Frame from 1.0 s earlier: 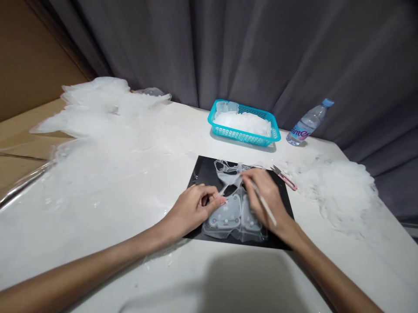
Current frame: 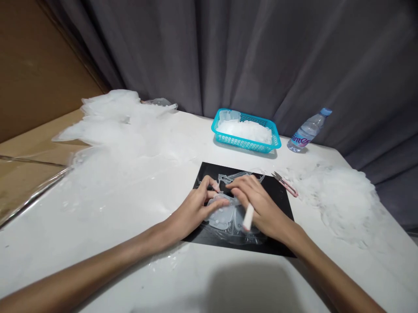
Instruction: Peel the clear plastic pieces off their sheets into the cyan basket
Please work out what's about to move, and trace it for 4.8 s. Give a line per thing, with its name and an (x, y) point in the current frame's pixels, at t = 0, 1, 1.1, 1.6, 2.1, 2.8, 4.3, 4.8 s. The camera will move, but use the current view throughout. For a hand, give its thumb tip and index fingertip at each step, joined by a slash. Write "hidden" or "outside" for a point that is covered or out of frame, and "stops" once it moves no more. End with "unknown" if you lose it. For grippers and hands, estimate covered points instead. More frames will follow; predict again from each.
white craft knife: (249, 216) (248, 179) (247, 192) (240, 196) (250, 193) (232, 193) (252, 174) (292, 225)
clear plastic molded sheet: (233, 209) (235, 204) (235, 205) (234, 210) (234, 206) (235, 205) (237, 204) (237, 193)
clear plastic piece: (221, 200) (217, 201) (217, 199) (214, 203) (216, 201) hidden (228, 171) (228, 171)
left hand: (229, 200)/(219, 192) (223, 191)/(217, 194) (224, 188)/(222, 192) (230, 199)/(223, 201) (226, 194)/(223, 197) (222, 204)/(221, 208) (230, 217)/(237, 197) (227, 212)/(240, 201)
right hand: (235, 193)/(226, 193) (234, 172)/(236, 175) (231, 187)/(233, 183) (230, 188)/(229, 191) (237, 192)/(227, 190) (231, 187)/(230, 192) (248, 160)/(244, 165) (261, 215)/(259, 216)

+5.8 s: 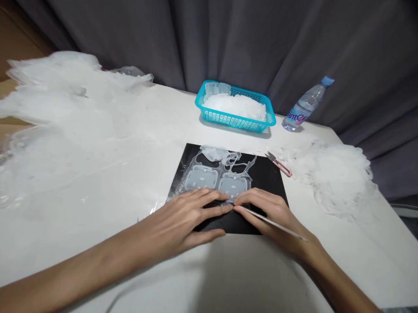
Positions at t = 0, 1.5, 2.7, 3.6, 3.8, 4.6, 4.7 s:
white craft knife: (271, 223) (281, 177) (248, 194) (258, 217) (250, 219) (260, 225) (255, 226)
clear plastic molded sheet: (220, 177) (221, 175) (226, 175) (236, 167) (234, 170) (234, 180) (236, 181)
clear plastic piece: (233, 188) (246, 157) (231, 208) (214, 197) (211, 194) (208, 183) (211, 182)
left hand: (224, 232)/(239, 208) (217, 234)/(231, 208) (225, 205)/(223, 212) (215, 183)/(211, 192) (213, 179)/(214, 186) (192, 154)/(216, 168) (192, 154)/(218, 167)
right hand: (240, 209)/(235, 211) (263, 153)/(255, 152) (230, 182)/(233, 192) (235, 194)/(232, 194) (236, 201)/(232, 189) (249, 204)/(244, 200) (247, 203)/(243, 201)

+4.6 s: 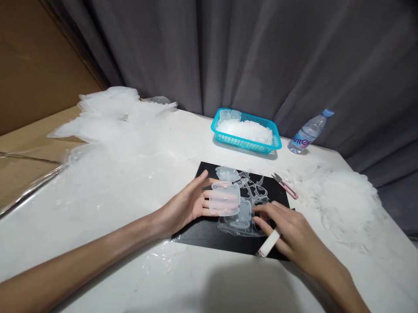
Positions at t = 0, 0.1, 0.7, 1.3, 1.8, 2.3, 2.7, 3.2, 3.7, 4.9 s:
white craft knife: (269, 243) (265, 244) (257, 241) (252, 242) (251, 240) (275, 233) (283, 237) (288, 234) (287, 239) (287, 249)
clear plastic piece: (224, 199) (227, 198) (227, 200) (224, 198) (236, 111) hidden hidden hidden hidden hidden
left hand: (212, 172)/(230, 185) (211, 172)/(232, 185) (209, 172)/(232, 187) (223, 183)/(233, 186) (246, 114)/(243, 114) (226, 254)/(245, 229) (223, 252)/(242, 232) (224, 245)/(243, 228) stops
right hand: (259, 222)/(254, 218) (257, 221)/(253, 218) (254, 220)/(256, 228) (249, 220)/(252, 226) (248, 215)/(248, 219) (252, 224)/(247, 228) (257, 224)/(253, 228) (264, 220)/(258, 222) (262, 226)/(254, 228) (276, 225)/(250, 215)

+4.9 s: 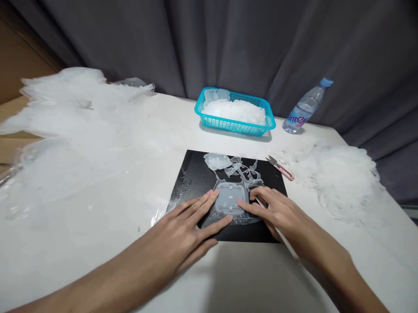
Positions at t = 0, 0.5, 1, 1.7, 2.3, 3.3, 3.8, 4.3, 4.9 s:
white craft knife: (281, 235) (282, 237) (275, 238) (279, 250) (274, 266) (286, 200) (288, 241) (261, 233) (267, 181)
clear plastic molded sheet: (238, 181) (238, 181) (238, 181) (238, 181) (238, 181) (240, 191) (246, 186) (235, 190) (251, 188)
clear plastic piece: (217, 161) (217, 161) (217, 161) (217, 161) (217, 161) (217, 161) (224, 169) (230, 175) (234, 170)
clear plastic piece: (231, 198) (231, 198) (231, 198) (231, 198) (231, 198) (249, 173) (238, 171) (215, 221) (217, 242)
left hand: (212, 236)/(232, 217) (214, 240)/(234, 218) (217, 240)/(234, 218) (215, 240)/(234, 219) (211, 239)/(232, 219) (214, 202)/(211, 218) (212, 178)/(216, 210) (225, 205)/(225, 215) (219, 224)/(219, 234)
right hand: (270, 211)/(241, 204) (251, 223)/(239, 217) (245, 228)/(237, 227) (246, 227)/(238, 228) (243, 224)/(229, 209) (268, 173)/(259, 170) (254, 203)/(239, 189) (244, 199)/(232, 201) (268, 168)/(267, 173)

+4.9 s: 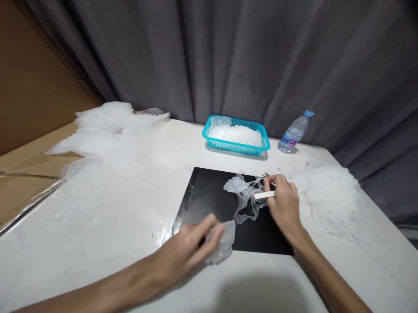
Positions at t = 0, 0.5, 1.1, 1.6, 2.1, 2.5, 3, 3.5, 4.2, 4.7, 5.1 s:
white craft knife: (265, 195) (251, 209) (342, 179) (325, 180) (313, 188) (286, 226) (279, 230) (279, 235) (276, 243) stops
clear plastic molded sheet: (250, 200) (250, 199) (324, 201) hidden hidden hidden hidden hidden hidden hidden hidden
clear plastic piece: (221, 243) (214, 210) (216, 211) (220, 210) (221, 211) (219, 205) (220, 205) (223, 207) (223, 211) stops
left hand: (223, 229)/(222, 240) (214, 195)/(219, 202) (211, 191)/(223, 196) (206, 182)/(228, 196) (223, 204)/(230, 198) (219, 199)/(227, 193) (219, 201)/(225, 195) (223, 206)/(224, 202) (227, 206)/(223, 202) (227, 207)/(225, 207) (229, 209)/(226, 207)
right hand: (265, 183)/(264, 188) (251, 195)/(246, 187) (332, 168)/(341, 173) (316, 177)/(320, 170) (312, 172)/(306, 169) (251, 209)/(249, 211) (243, 210)/(245, 211) (245, 211)/(245, 210) (243, 217)/(241, 215) stops

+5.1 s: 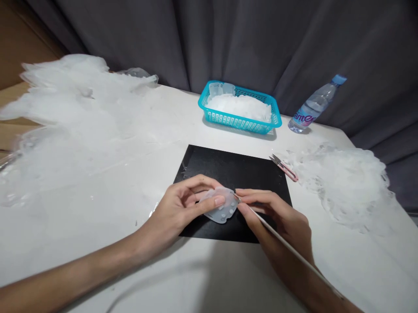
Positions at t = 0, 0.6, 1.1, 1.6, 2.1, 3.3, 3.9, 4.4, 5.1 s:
white craft knife: (287, 244) (291, 241) (297, 240) (298, 224) (286, 210) (309, 212) (274, 213) (268, 189) (263, 179)
clear plastic piece: (219, 205) (221, 205) (223, 205) (222, 207) (225, 215) (224, 216) (217, 206) (212, 204) (212, 202)
left hand: (228, 199)/(223, 196) (227, 198)/(223, 196) (225, 198)/(222, 195) (228, 204)/(225, 201) (230, 208)/(227, 206) (229, 205)/(223, 201) (221, 191)/(215, 192) (215, 182)/(207, 189) (203, 170)/(218, 185)
right hand: (244, 208)/(239, 205) (244, 206)/(241, 206) (248, 208)/(245, 207) (247, 209)/(247, 209) (248, 212)/(249, 211) (265, 192)/(257, 198) (273, 188)/(258, 175) (258, 188)/(267, 174) (267, 179)/(271, 176)

